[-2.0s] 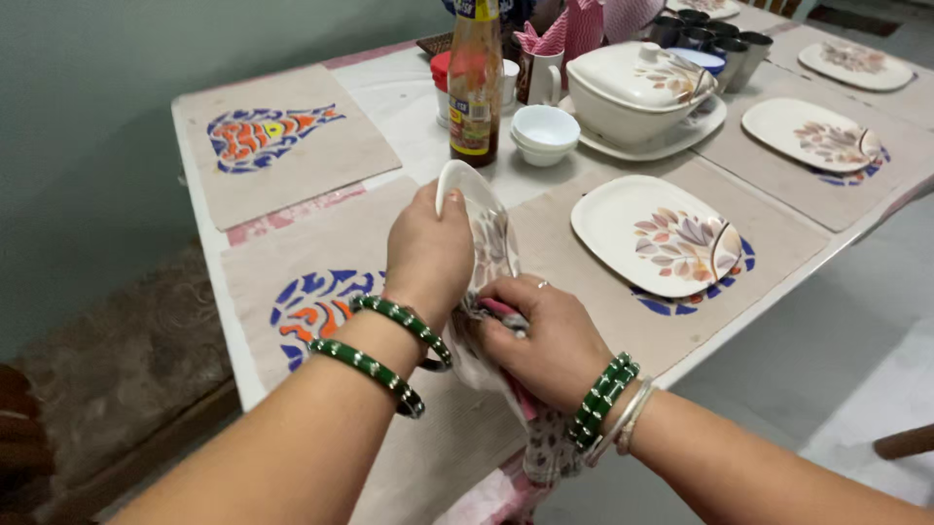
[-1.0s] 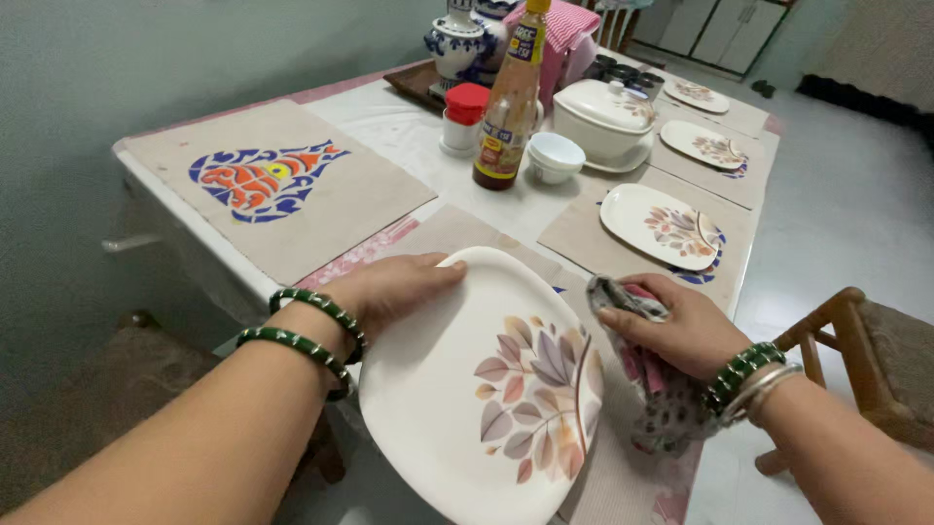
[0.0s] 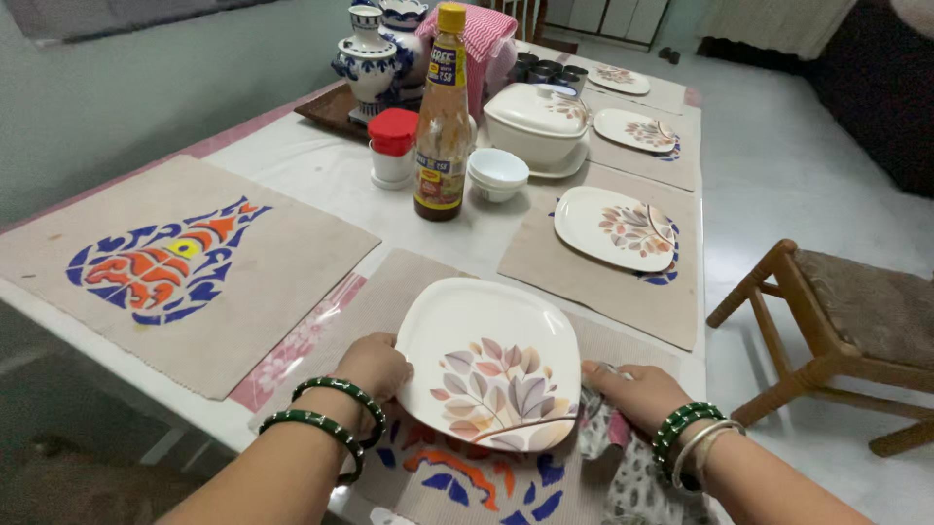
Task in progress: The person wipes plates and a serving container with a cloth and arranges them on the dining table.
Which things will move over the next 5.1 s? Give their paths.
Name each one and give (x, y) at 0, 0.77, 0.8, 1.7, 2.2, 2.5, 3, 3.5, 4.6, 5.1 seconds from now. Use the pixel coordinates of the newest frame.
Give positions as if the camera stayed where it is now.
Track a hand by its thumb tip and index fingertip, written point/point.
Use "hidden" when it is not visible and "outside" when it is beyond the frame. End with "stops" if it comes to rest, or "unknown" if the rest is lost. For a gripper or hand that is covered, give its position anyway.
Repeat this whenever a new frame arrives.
white plate with leaf pattern: (487, 363) (280, 279) (267, 274) (191, 224) (187, 231) (182, 222) (180, 223) (195, 231) (191, 225) (184, 229)
grey and pink patterned cloth: (625, 449) (403, 365) (391, 357) (288, 313) (298, 312) (291, 306) (287, 306) (293, 313) (283, 308) (283, 317)
left hand: (407, 369)/(407, 351) (204, 290)/(213, 274) (194, 286)/(202, 272) (116, 210)/(119, 229) (114, 258)/(114, 259) (117, 243)/(110, 241) (123, 247)/(103, 235) (140, 244)/(110, 240) (141, 241)/(121, 246) (132, 238)/(107, 242)
right hand: (580, 367)/(597, 411) (364, 307)/(371, 317) (352, 300)/(358, 310) (249, 248)/(272, 267) (259, 244)/(285, 246) (248, 240)/(273, 239) (249, 239)/(282, 237) (270, 244)/(291, 253) (263, 253)/(294, 244) (258, 262)/(294, 249)

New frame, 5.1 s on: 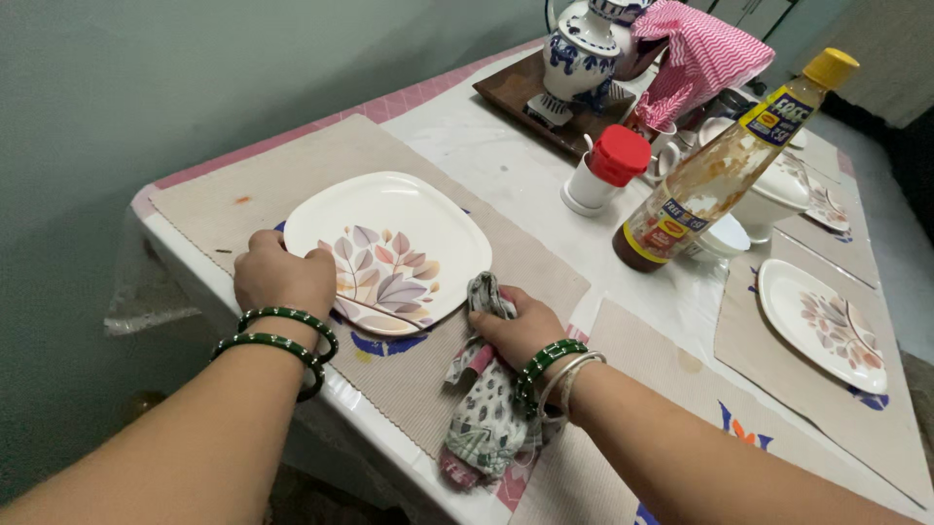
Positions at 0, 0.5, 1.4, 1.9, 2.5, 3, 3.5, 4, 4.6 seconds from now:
white plate with leaf pattern: hidden hidden hidden hidden (769, 78) (769, 78) (769, 78) (769, 78) (726, 79)
grey and pink patterned cloth: (489, 391) (519, 401) outside outside outside outside (907, 195) (842, 138) (805, 123)
left hand: (324, 253)/(285, 247) (321, 270)/(268, 239) outside outside outside outside (818, 144)/(820, 147) (743, 105)/(729, 113) (696, 103)/(692, 107)
right hand: (474, 316)/(496, 293) (517, 324)/(519, 311) outside outside outside outside (916, 165)/(901, 156) (845, 113)/(831, 105) (808, 103)/(795, 92)

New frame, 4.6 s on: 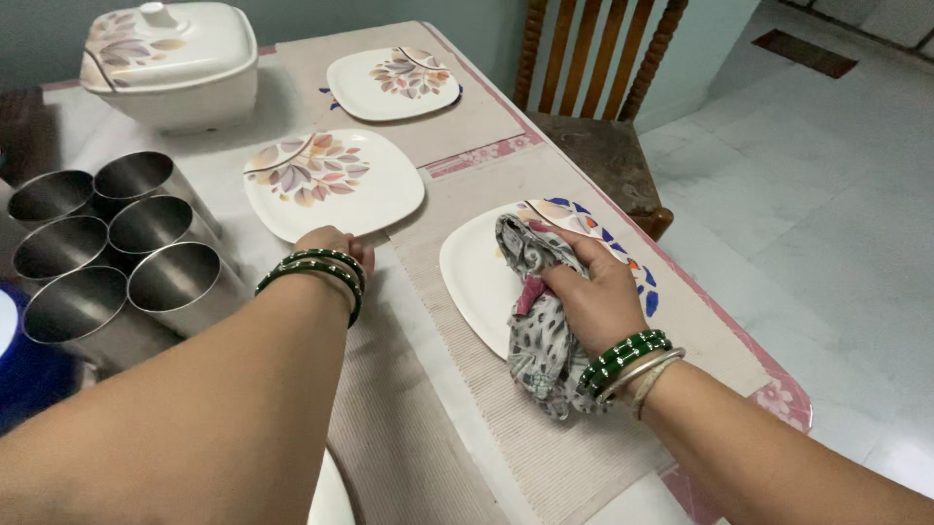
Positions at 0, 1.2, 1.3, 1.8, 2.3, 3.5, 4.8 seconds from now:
white plate with leaf pattern: (334, 184) outside outside hidden hidden hidden hidden
grey and pink patterned cloth: (544, 324) outside outside hidden hidden hidden hidden
left hand: (326, 223)/(342, 229) outside outside unknown
right hand: (548, 272)/(538, 235) outside outside unknown

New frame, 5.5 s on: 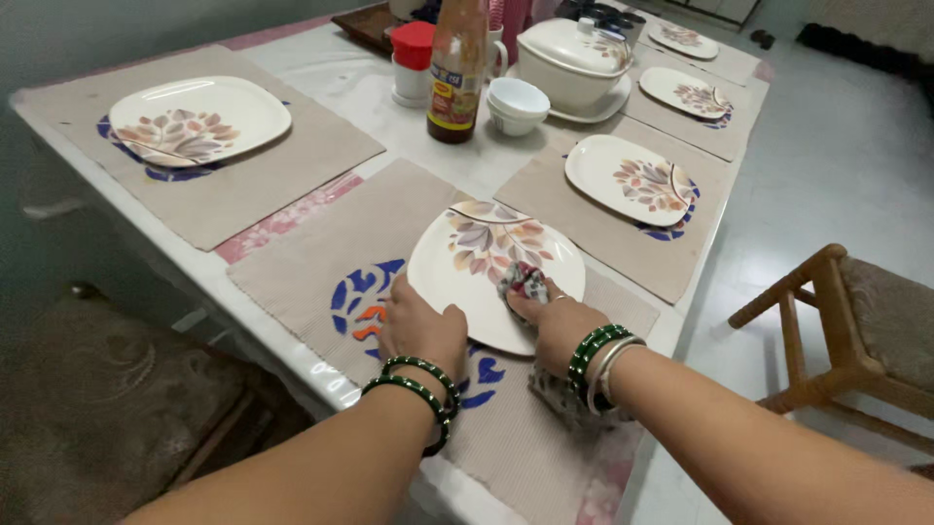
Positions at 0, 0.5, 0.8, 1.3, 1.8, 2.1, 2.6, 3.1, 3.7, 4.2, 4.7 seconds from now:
white plate with leaf pattern: (495, 274) (473, 310) (494, 300) (482, 302) (461, 291) (480, 285) (503, 297) (546, 273) (496, 266) (481, 230) (480, 237)
grey and pink patterned cloth: (534, 314) (505, 384) (450, 313) (426, 299) (527, 320) (510, 305) (517, 243) (611, 301) (563, 262) (544, 280) (535, 290)
left hand: (444, 304)/(390, 278) (400, 282)/(399, 249) (411, 262)/(407, 251) (410, 268)/(408, 242) (416, 260)/(412, 243) (427, 249)/(420, 229) (518, 204)/(526, 200) (523, 206)/(532, 178) (564, 166)/(553, 168) (490, 133)/(469, 141) (459, 120)/(427, 58)
right hand: (551, 343)/(505, 291) (519, 332)/(484, 270) (456, 330)/(424, 293) (439, 304)/(411, 247) (541, 302)/(526, 256) (520, 366)/(503, 307) (532, 214)/(519, 122) (643, 265)/(677, 232) (582, 212)/(598, 169) (574, 242)/(600, 214) (555, 233)/(572, 202)

